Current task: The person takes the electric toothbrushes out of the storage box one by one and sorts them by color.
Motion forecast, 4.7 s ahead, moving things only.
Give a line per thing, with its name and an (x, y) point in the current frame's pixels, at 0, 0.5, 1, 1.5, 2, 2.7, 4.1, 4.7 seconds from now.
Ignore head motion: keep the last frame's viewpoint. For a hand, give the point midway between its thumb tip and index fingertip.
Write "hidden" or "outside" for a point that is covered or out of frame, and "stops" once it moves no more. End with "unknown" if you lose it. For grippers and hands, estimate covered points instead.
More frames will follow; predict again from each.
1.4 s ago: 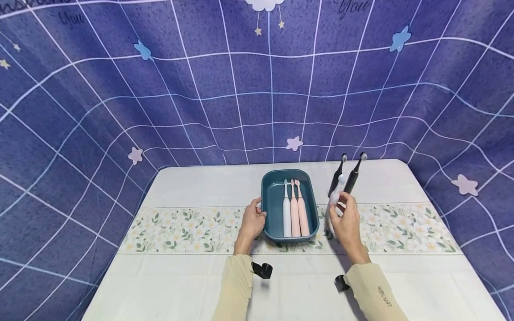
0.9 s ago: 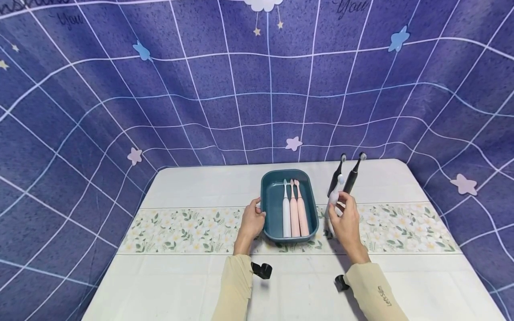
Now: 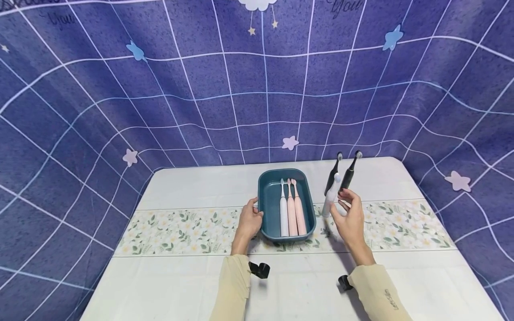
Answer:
right hand: (333, 197) (338, 202) (325, 205) (309, 205) (292, 203) (283, 205) (272, 203) (270, 202)

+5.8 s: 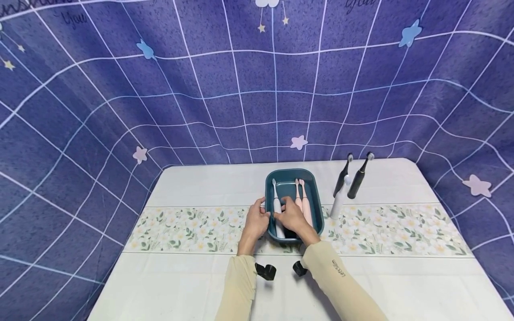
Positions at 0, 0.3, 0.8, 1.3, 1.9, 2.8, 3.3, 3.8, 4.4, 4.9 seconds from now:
white electric toothbrush: (278, 210) (277, 209) (278, 208) (282, 202) (286, 198) (296, 203) (308, 208) (322, 213) (342, 216) (352, 216)
right hand: (272, 206) (271, 207) (272, 207) (277, 197) (280, 193) (290, 202) (302, 207) (317, 215) (336, 219) (348, 215)

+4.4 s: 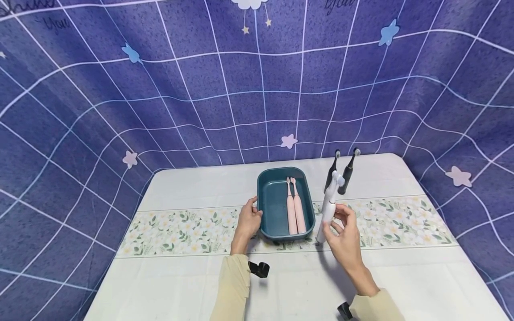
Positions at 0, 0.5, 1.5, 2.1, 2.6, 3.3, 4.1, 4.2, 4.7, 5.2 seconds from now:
white electric toothbrush: (329, 211) (340, 210) (345, 194) stops
right hand: (325, 215) (336, 211) (344, 193) (342, 195) (342, 194) (352, 198) (317, 204) (310, 204) (294, 200) (287, 202)

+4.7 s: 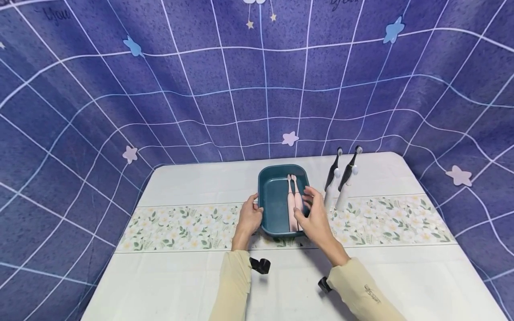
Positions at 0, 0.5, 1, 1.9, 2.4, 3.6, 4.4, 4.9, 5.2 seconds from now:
pink electric toothbrush: (292, 204) (292, 204) (290, 203) (284, 203) (280, 204) (271, 205) stops
right hand: (296, 198) (289, 199) (287, 200) (279, 199) (276, 198) (268, 203) stops

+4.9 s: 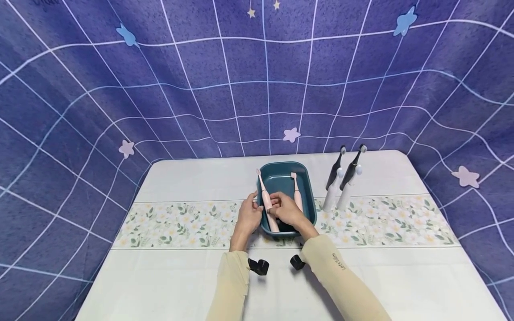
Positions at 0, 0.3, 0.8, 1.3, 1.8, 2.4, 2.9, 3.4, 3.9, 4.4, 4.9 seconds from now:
pink electric toothbrush: (267, 202) (269, 202) (272, 196) (274, 194) (276, 191) (283, 191) (296, 193) (309, 195) (325, 198) (333, 204) (335, 208)
right hand: (263, 203) (264, 202) (266, 196) (268, 193) (270, 190) (277, 190) (290, 194) (303, 198) (319, 200) (326, 206) (329, 210)

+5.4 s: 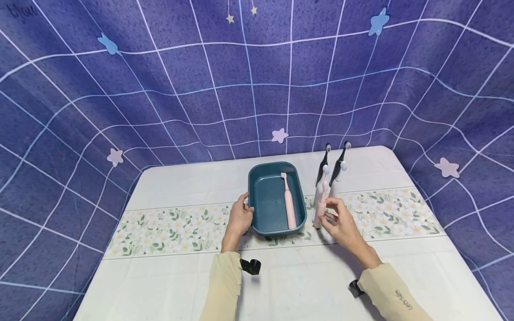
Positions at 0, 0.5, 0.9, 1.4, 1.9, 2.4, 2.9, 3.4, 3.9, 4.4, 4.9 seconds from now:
pink electric toothbrush: (289, 202) (289, 202) (289, 202) (289, 202) (289, 202) (289, 202) (289, 202) (289, 202) (287, 201) (284, 200) (275, 202)
right hand: (318, 211) (317, 213) (316, 214) (316, 214) (327, 214) (320, 226) (291, 218) (281, 205) (277, 200) (275, 197) (270, 197)

